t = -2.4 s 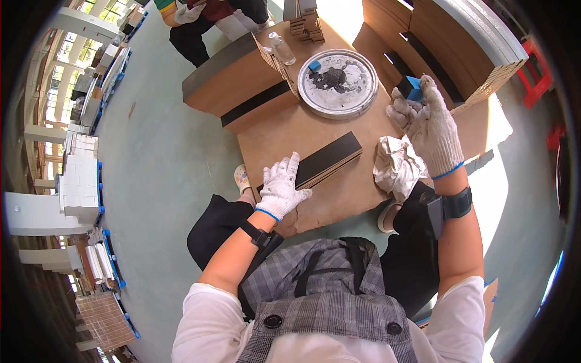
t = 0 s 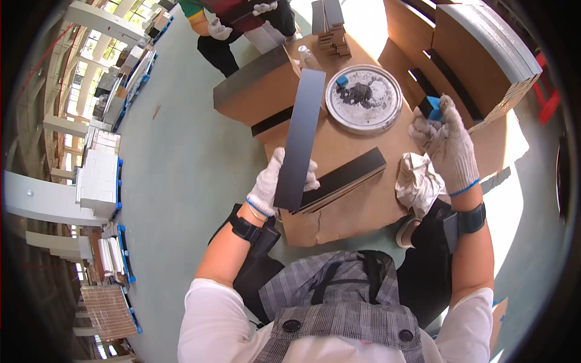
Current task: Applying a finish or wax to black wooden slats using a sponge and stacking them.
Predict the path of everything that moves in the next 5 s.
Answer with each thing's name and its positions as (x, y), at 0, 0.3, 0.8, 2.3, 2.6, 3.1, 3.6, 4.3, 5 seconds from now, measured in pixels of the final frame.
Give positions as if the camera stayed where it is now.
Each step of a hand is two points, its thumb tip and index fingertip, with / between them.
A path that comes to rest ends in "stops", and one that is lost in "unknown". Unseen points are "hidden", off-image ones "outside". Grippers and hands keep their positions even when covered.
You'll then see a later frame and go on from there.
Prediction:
blue sponge block: (430, 107) (447, 111) (452, 111) (382, 112) stops
black wooden slat: (300, 138) (307, 146) (336, 170) hidden hidden hidden hidden hidden hidden
bundle of black wooden slats: (334, 180) (334, 180) (334, 180) (341, 182) (340, 183) (338, 181) (339, 178) (364, 166) (375, 188)
left hand: (280, 148)/(299, 155) (290, 152)/(307, 158) (317, 197)/(310, 165) (326, 212)/(320, 175) (326, 213)/(320, 174) (327, 206)/(321, 166) (327, 203)/(321, 165) (346, 215)/(319, 167) (366, 220)/(368, 195)
right hand: (446, 103)/(428, 103) (460, 108)/(447, 100) (468, 110)/(454, 105) (385, 126)/(384, 112) (386, 125)/(380, 109) (407, 138)/(407, 142) (398, 184)/(402, 191) (348, 174)/(358, 171) (368, 194)/(405, 174)

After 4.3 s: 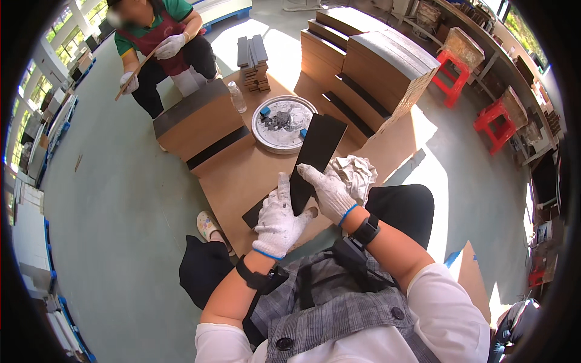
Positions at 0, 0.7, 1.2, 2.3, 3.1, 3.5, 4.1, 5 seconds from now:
bundle of black wooden slats: (312, 163) (330, 177) (341, 125) (354, 139) (350, 104) (353, 97) (348, 101) (365, 94)
left hand: (307, 209)/(273, 174) (325, 208)/(319, 189) (322, 120)/(327, 127) (329, 125)/(332, 130) (342, 90)/(329, 105) (351, 94)/(336, 99) (342, 120)/(338, 111) (356, 110)/(354, 90)
right hand: (303, 170)/(306, 170) (329, 173)/(346, 160) (376, 159)/(375, 169) (391, 144)/(388, 151) (344, 221)/(340, 217) (338, 226)/(338, 221) (339, 223)/(325, 216) (345, 210)/(339, 209)

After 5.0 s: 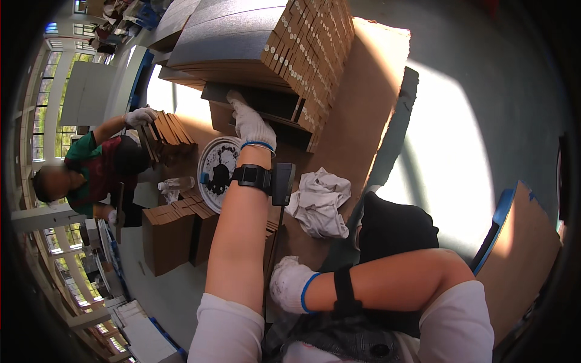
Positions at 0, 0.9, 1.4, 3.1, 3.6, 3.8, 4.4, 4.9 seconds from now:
bundle of black wooden slats: hidden (252, 264) (252, 264) (252, 264) (254, 261) (256, 267) (262, 290) (294, 304)
left hand: (267, 120)/(246, 98) (207, 96)/(200, 89) (209, 89)/(212, 86) (217, 209)/(198, 197) (267, 268)/(238, 248) unknown
right hand: (291, 298)/(288, 294) (283, 132)/(319, 119) (276, 126)/(310, 118) (295, 176)/(283, 145) (266, 193)/(264, 194) (261, 201)/(263, 207) (258, 283)/(272, 240) (306, 290)/(298, 268)

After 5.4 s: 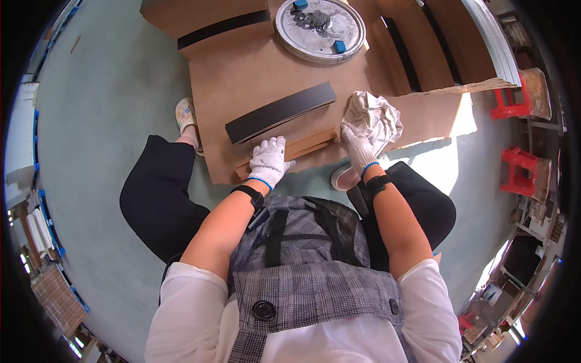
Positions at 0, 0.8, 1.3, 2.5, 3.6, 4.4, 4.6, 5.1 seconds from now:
bundle of black wooden slats: (290, 151) (290, 151) (289, 151) (288, 151) (288, 150) (402, 79) (434, 51) (439, 41)
left hand: (293, 164)/(281, 139) (290, 164)/(281, 132) (291, 163)/(282, 132) (292, 162)/(281, 132) (289, 164)/(282, 133) (388, 76)/(382, 73) (421, 33)/(416, 32) (433, 23)/(426, 24)
right hand: (341, 131)/(341, 128) (340, 132)/(337, 127) (338, 141)/(338, 124) (340, 128)/(335, 125) (356, 116)/(377, 104) (371, 200)/(366, 188) (368, 184)/(363, 178) (360, 169)/(348, 163)

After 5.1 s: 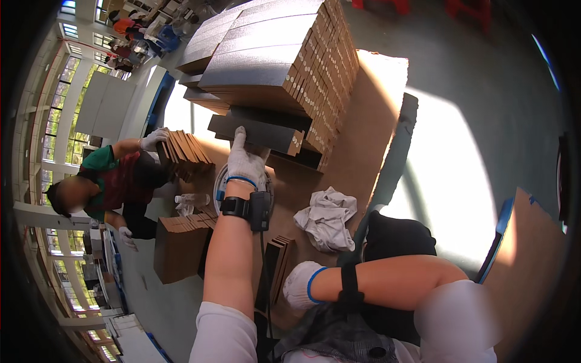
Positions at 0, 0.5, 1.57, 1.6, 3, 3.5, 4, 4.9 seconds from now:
bundle of black wooden slats: (256, 133) (256, 129) (260, 121) (261, 121) (262, 116) (264, 123) (264, 115) (262, 116)
left hand: (240, 128)/(245, 128) (240, 124)/(244, 124) (249, 116)/(254, 114) (249, 117)/(254, 114) (213, 105)/(217, 109) (217, 108)/(221, 110) (213, 106)/(222, 111) (212, 106)/(221, 110)

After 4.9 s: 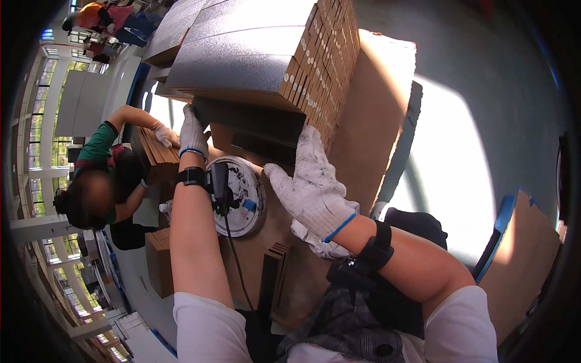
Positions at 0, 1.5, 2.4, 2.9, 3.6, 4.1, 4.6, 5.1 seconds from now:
bundle of black wooden slats: (270, 280) (269, 284) (265, 290) (261, 288) (259, 187) (273, 159) (272, 154) (267, 152)
left hand: (186, 105)/(198, 106) (282, 282)/(256, 267) (285, 268)/(249, 254) (248, 266)/(259, 253) (239, 171)/(249, 169) (250, 152)/(265, 147) (250, 147)/(267, 138) (245, 146)/(263, 135)
right hand: (268, 168)/(308, 129) (279, 211)/(281, 192) (254, 275)/(272, 241) (245, 259)/(263, 220) (256, 271)/(254, 237) (250, 260)/(254, 227) (242, 260)/(247, 230) (271, 210)/(287, 183)

